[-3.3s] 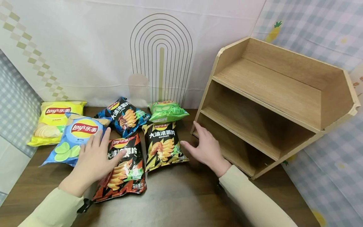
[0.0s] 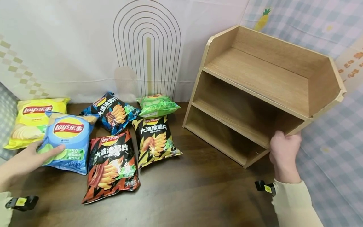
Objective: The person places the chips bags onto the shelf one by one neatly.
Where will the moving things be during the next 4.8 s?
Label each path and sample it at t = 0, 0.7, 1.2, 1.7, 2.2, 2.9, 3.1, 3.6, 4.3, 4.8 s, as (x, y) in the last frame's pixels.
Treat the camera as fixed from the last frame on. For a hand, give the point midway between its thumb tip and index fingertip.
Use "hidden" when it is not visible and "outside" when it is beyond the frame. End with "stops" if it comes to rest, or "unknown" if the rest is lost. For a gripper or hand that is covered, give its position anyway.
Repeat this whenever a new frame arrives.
light blue lime Lay's chips bag: hidden (66, 142) (65, 140) (57, 127) (84, 123) (142, 140) (150, 142) (180, 154) (210, 149) (221, 147)

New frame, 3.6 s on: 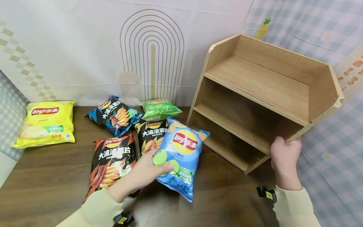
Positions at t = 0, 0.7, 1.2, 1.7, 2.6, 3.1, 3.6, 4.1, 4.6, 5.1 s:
light blue lime Lay's chips bag: (181, 156) (210, 152) (221, 151) (218, 150) (227, 148) (236, 153) stops
left hand: (171, 158) (202, 156) (214, 153) (206, 151) (213, 145) (225, 149) (217, 151) (193, 144) (159, 143) (123, 149)

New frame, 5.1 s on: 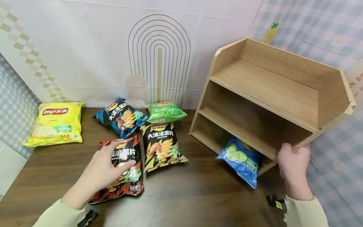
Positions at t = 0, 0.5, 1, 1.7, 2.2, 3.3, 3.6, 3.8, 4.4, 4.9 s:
red and black chips bag: (120, 169) (120, 169) (119, 169) (119, 169) (115, 168) (115, 165) (123, 164) (130, 162) (154, 156) (174, 155)
left hand: (129, 150) (115, 154) (109, 160) (112, 161) (109, 163) (111, 159) (121, 156) (127, 154) (150, 149) (170, 146)

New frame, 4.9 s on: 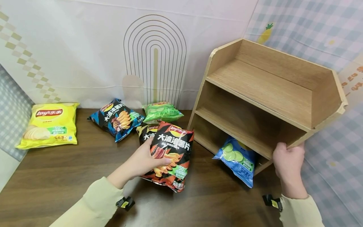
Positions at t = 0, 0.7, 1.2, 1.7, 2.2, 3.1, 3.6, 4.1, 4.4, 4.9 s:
red and black chips bag: (170, 155) (187, 154) (195, 153) (200, 150) (201, 150) (202, 145) (201, 145) (202, 144) (199, 141) (202, 142)
left hand: (166, 147) (182, 145) (191, 145) (196, 142) (199, 142) (195, 134) (190, 146) (191, 143) (191, 135) (195, 143)

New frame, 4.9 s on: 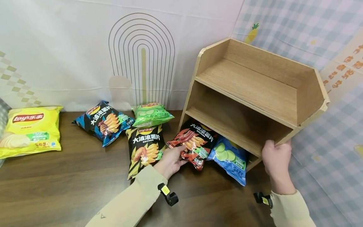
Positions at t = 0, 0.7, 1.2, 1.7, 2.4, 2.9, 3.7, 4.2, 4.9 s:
left hand: (187, 144) (189, 137) (191, 139) (198, 144) (197, 153) (192, 157) (150, 146) (136, 146) (135, 149)

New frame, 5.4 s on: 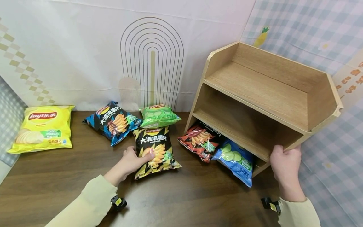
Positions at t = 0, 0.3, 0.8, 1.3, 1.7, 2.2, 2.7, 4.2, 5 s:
yellow and black chips bag: (155, 151) (155, 151) (152, 155) (143, 166) (143, 166) (142, 167) (143, 169) (163, 162) (190, 149)
left hand: (146, 151) (146, 151) (143, 155) (133, 163) (135, 165) (134, 162) (133, 162) (156, 157) (184, 146)

